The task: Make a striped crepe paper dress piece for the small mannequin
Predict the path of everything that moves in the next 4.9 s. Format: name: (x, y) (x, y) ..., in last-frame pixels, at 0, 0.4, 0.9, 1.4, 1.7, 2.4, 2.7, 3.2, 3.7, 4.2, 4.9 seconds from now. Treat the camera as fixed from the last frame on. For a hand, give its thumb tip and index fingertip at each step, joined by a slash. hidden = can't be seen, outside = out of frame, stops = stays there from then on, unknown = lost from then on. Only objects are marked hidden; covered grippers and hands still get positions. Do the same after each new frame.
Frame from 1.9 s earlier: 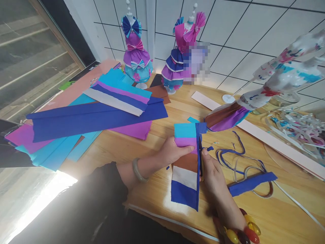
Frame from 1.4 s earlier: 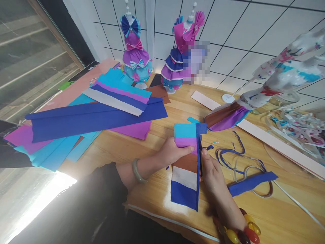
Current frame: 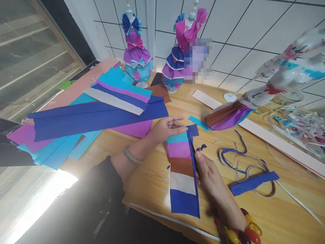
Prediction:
multicolor striped crepe paper panel with blue edging: (182, 167) (180, 169) (180, 171) (181, 173) (181, 173) (181, 172) (181, 174) (181, 174) (182, 174) (184, 178) (184, 178)
yellow and black thread snips: (196, 163) (194, 163) (194, 163) (194, 161) (194, 162) (194, 160) (194, 161) (194, 161) (195, 161) (194, 157) (194, 156)
left hand: (187, 131)/(185, 120) (187, 142)/(182, 143) (187, 144)/(183, 144) (188, 145)/(182, 146) (188, 145)/(184, 146) (188, 143)/(184, 145) (189, 145)/(184, 146) (189, 144)/(184, 146) (189, 142)/(185, 144) (191, 146)/(188, 148) (190, 143)/(187, 148)
right hand: (196, 153)/(196, 172) (193, 155)/(195, 175) (193, 155)/(193, 173) (194, 153)/(193, 170) (194, 153)/(194, 169) (194, 153)/(193, 168) (194, 153)/(192, 168) (193, 152)/(189, 165) (193, 152)/(192, 168) (194, 152)/(181, 155) (194, 151)/(182, 158)

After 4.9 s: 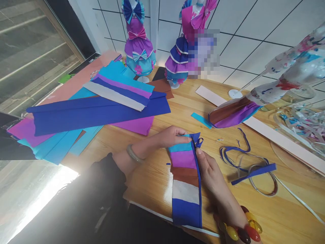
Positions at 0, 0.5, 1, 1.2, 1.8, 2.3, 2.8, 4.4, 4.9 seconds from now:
multicolor striped crepe paper panel with blue edging: (185, 176) (186, 178) (186, 178) (186, 178) (183, 173) (180, 176) (183, 161) (177, 125) (193, 143)
yellow and black thread snips: (197, 153) (196, 151) (197, 150) (197, 150) (214, 143) (205, 145) stops
long thin white strip: (300, 200) (300, 200) (300, 200) (300, 200) (300, 200) (300, 200) (300, 200) (300, 200) (319, 224)
left hand: (193, 141)/(190, 145) (194, 144)/(186, 148) (194, 145)/(188, 148) (194, 144)/(189, 148) (192, 144)/(189, 143) (191, 147)/(198, 129) (196, 141)/(200, 131) (177, 115)/(169, 103) (189, 124)/(193, 109)
right hand: (196, 149)/(184, 155) (197, 149)/(185, 154) (197, 149)/(185, 154) (197, 148)/(186, 154) (214, 145)/(208, 155) (211, 145)/(207, 150) (213, 133)/(210, 138) (298, 192)/(309, 200) outside

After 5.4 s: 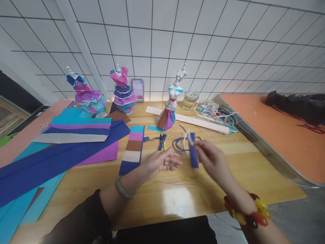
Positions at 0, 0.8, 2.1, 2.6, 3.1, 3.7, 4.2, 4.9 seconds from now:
yellow and black thread snips: (162, 143) (162, 143) (190, 173) (197, 176) (191, 173) (188, 172) (218, 162) (209, 159)
long thin white strip: (191, 142) (183, 188) (182, 185) (177, 178) (175, 177) (175, 177) (181, 182) (169, 158)
left hand: (172, 147)/(178, 156) (162, 146)/(160, 153) (161, 151)/(164, 156) (163, 164)/(165, 170) (161, 167)/(164, 173) (159, 167)/(161, 173) (160, 160)/(162, 164) (161, 166)/(163, 170)
right hand: (198, 146)/(194, 145) (211, 158)/(207, 156) (199, 178)/(190, 173) (198, 172)/(196, 184) (191, 169)/(190, 181) (190, 167)/(188, 179) (213, 164)/(216, 158) (178, 151)/(174, 153)

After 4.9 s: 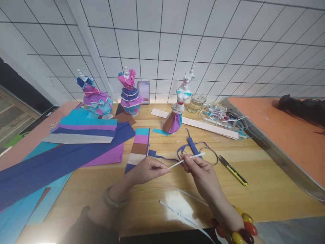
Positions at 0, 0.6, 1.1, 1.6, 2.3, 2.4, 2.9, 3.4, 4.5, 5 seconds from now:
long thin white strip: (178, 164) (171, 140) (185, 169) (162, 182) (157, 178) (153, 179) (158, 184) (150, 188) (165, 174) (148, 188)
thin dark blue paper trimmings: (182, 150) (182, 150) (182, 150) (182, 150) (182, 150) (177, 152) (178, 146) (161, 161) (160, 186) (154, 178)
short dark blue crepe paper strip: (194, 148) (194, 148) (194, 148) (194, 148) (194, 148) (194, 148) (192, 148) (181, 156) (188, 147) (187, 149)
left hand: (168, 171)/(169, 176) (158, 154)/(162, 156) (125, 132)/(127, 130) (155, 150)/(158, 150) (156, 149)/(155, 163) (148, 141)/(148, 155) (163, 155)/(161, 161) (168, 163)/(169, 159) (172, 178)/(167, 185) (169, 170)/(165, 171)
right hand: (186, 157)/(182, 158) (169, 182)/(168, 159) (221, 182)/(228, 176) (208, 192)/(208, 199) (175, 157)/(175, 151) (179, 159)/(181, 148) (193, 141)/(195, 133) (160, 178)/(156, 180) (189, 157)/(188, 142) (172, 166)/(172, 175)

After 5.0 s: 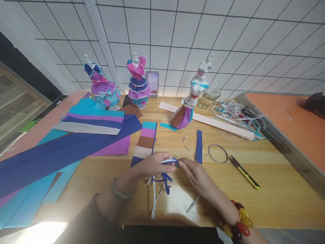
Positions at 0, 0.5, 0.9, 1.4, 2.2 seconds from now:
long thin white strip: (154, 183) (153, 186) (162, 170) (168, 167) (167, 161)
thin dark blue paper trimmings: (166, 176) (159, 166) (162, 169) (166, 170) (165, 159)
left hand: (177, 167)/(173, 167) (163, 142)/(157, 151) (172, 152)/(162, 157) (173, 152)/(176, 169) (170, 148)/(169, 155)
right hand: (180, 163)/(179, 172) (157, 173)/(159, 183) (155, 176)/(156, 175) (176, 158)/(178, 168) (167, 167)/(171, 177)

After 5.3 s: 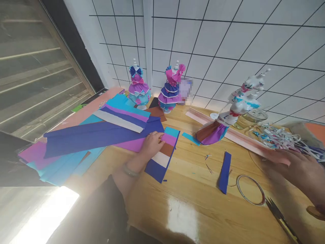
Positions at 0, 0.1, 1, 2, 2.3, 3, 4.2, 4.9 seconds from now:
multicolor striped crepe paper panel with blue edging: (165, 151) (165, 151) (177, 159) (195, 167) (189, 172) (193, 172) (191, 185) (191, 185)
coil of silver wire: (251, 190) (251, 190) (251, 190) (251, 190) (251, 190) (251, 190) (249, 187) (264, 195)
left hand: (163, 141)/(165, 135) (164, 143)/(166, 136) (176, 151)/(180, 141) (178, 161)/(179, 148) (176, 160)/(177, 149) (178, 159)/(180, 147) (182, 160)/(182, 154) (182, 162)/(183, 157)

